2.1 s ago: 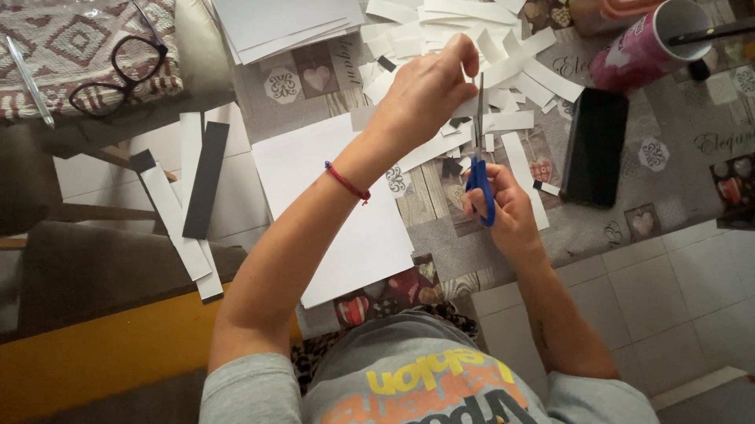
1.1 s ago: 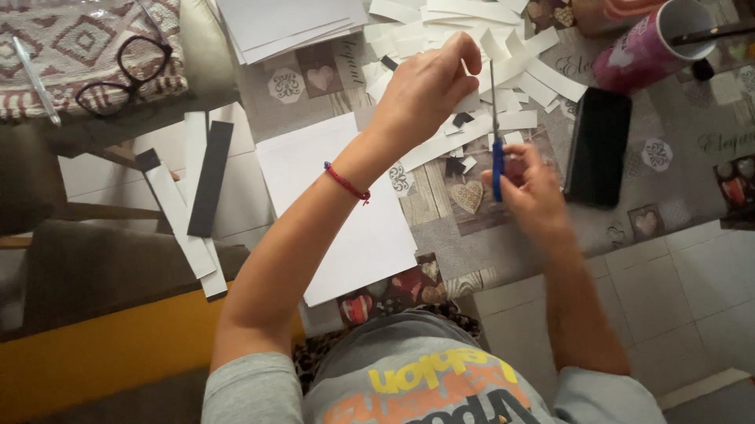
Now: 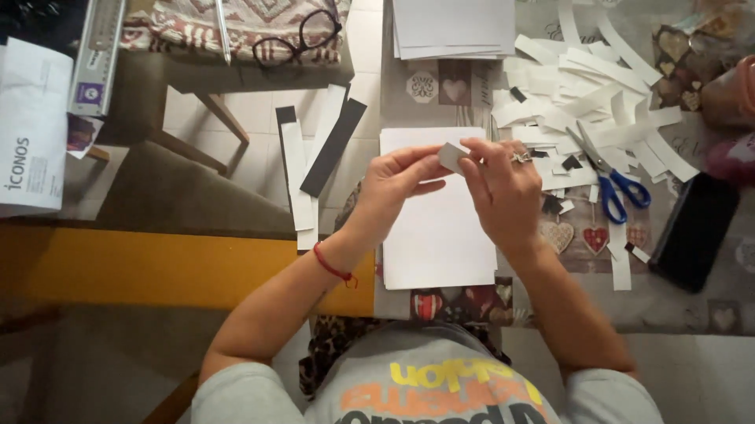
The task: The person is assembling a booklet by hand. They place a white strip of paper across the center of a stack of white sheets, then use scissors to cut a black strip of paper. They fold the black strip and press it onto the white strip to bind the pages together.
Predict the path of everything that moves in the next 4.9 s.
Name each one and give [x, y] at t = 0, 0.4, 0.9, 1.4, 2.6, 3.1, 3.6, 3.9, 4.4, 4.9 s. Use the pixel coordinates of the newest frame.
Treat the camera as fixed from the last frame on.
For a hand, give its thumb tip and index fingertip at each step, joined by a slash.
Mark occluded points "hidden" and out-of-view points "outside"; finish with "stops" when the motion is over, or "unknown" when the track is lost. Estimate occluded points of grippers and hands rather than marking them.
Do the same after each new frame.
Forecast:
black adhesive strip: [452, 158] [460, 153] [472, 155] stops
left hand: [438, 159]/[448, 145] [441, 173]/[455, 151] [455, 193]/[470, 154] [460, 201]/[473, 154] [464, 206]/[477, 156] stops
right hand: [465, 160]/[466, 146] [455, 164]/[457, 153] [472, 162]/[476, 155] [471, 162]/[478, 155] [480, 160]/[482, 156] [482, 159]/[484, 155] [476, 164]/[481, 156] stops

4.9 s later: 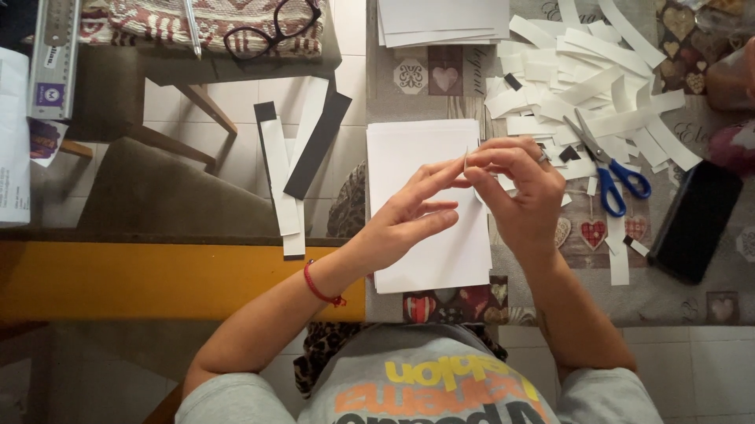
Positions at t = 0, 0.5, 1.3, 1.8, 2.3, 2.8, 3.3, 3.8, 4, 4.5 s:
right hand: [468, 167]/[473, 156] [470, 164]/[472, 156] [475, 162]/[477, 157] [476, 161]/[481, 155] [477, 166]/[483, 159] [483, 167]/[485, 160] [486, 167]/[483, 158] [482, 168]/[479, 159] stops

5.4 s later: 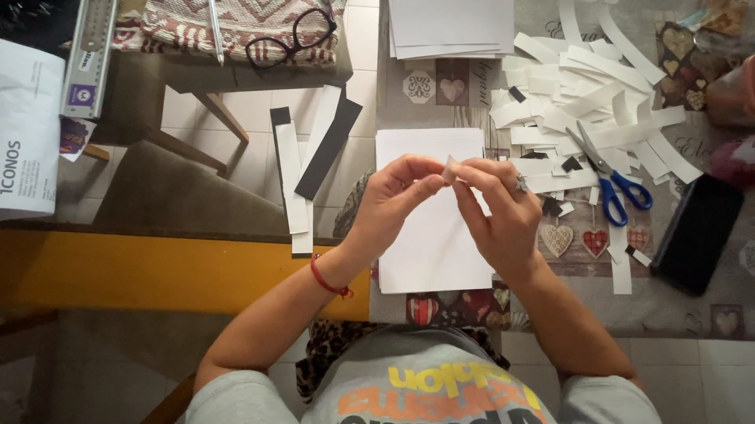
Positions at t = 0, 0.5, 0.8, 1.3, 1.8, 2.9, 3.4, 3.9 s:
black adhesive strip: [451, 171] [456, 177] [460, 172] [461, 170] [462, 169] [445, 157] [426, 142] [452, 176]
white backing strip: hidden hidden hidden hidden hidden [512, 147] [616, 133] [561, 106]
left hand: [442, 179]/[447, 164] [441, 180]/[452, 164] [436, 181]/[457, 164] [438, 186]/[456, 164] [442, 189]/[458, 163] [408, 164]/[416, 160] [383, 147]/[392, 145] [405, 170]/[421, 167]
right hand: [457, 180]/[451, 171] [450, 182]/[455, 169] [454, 180]/[464, 166] [458, 180]/[465, 163] [463, 178]/[466, 165] [552, 146]/[546, 144] [662, 137]/[667, 114] [518, 158]/[471, 168]

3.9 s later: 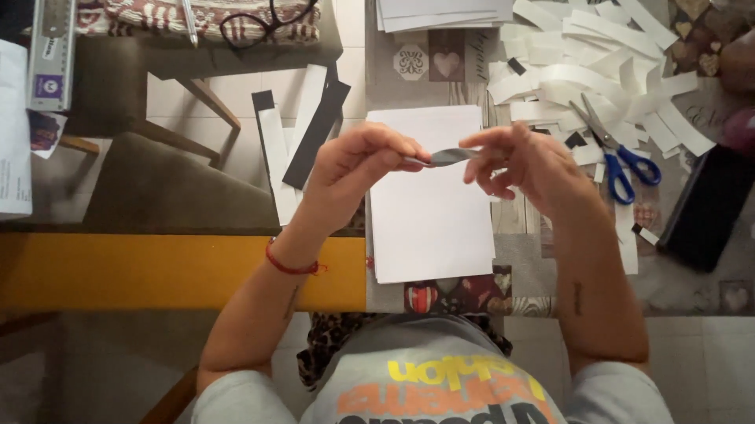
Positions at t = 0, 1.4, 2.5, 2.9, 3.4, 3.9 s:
black adhesive strip: [446, 157] [423, 156] stops
left hand: [393, 153]/[411, 149] [373, 147]/[374, 149] [374, 145]/[374, 153] stops
right hand: [518, 134]/[467, 147] [473, 143]/[472, 147] [479, 145]/[483, 138] stops

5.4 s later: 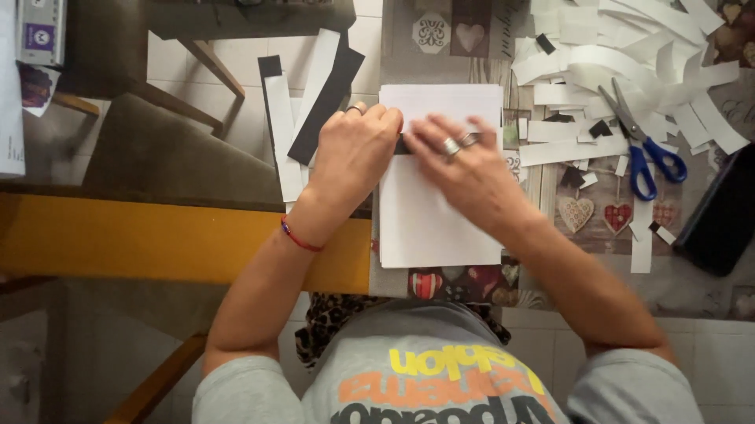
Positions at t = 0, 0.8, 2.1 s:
black adhesive strip: [405, 144] [434, 143] [436, 144]
left hand: [388, 128]/[386, 133] [385, 139]/[365, 131] [398, 121]/[377, 119]
right hand: [422, 165]/[412, 138] [446, 196]/[479, 129] [443, 192]/[476, 125]

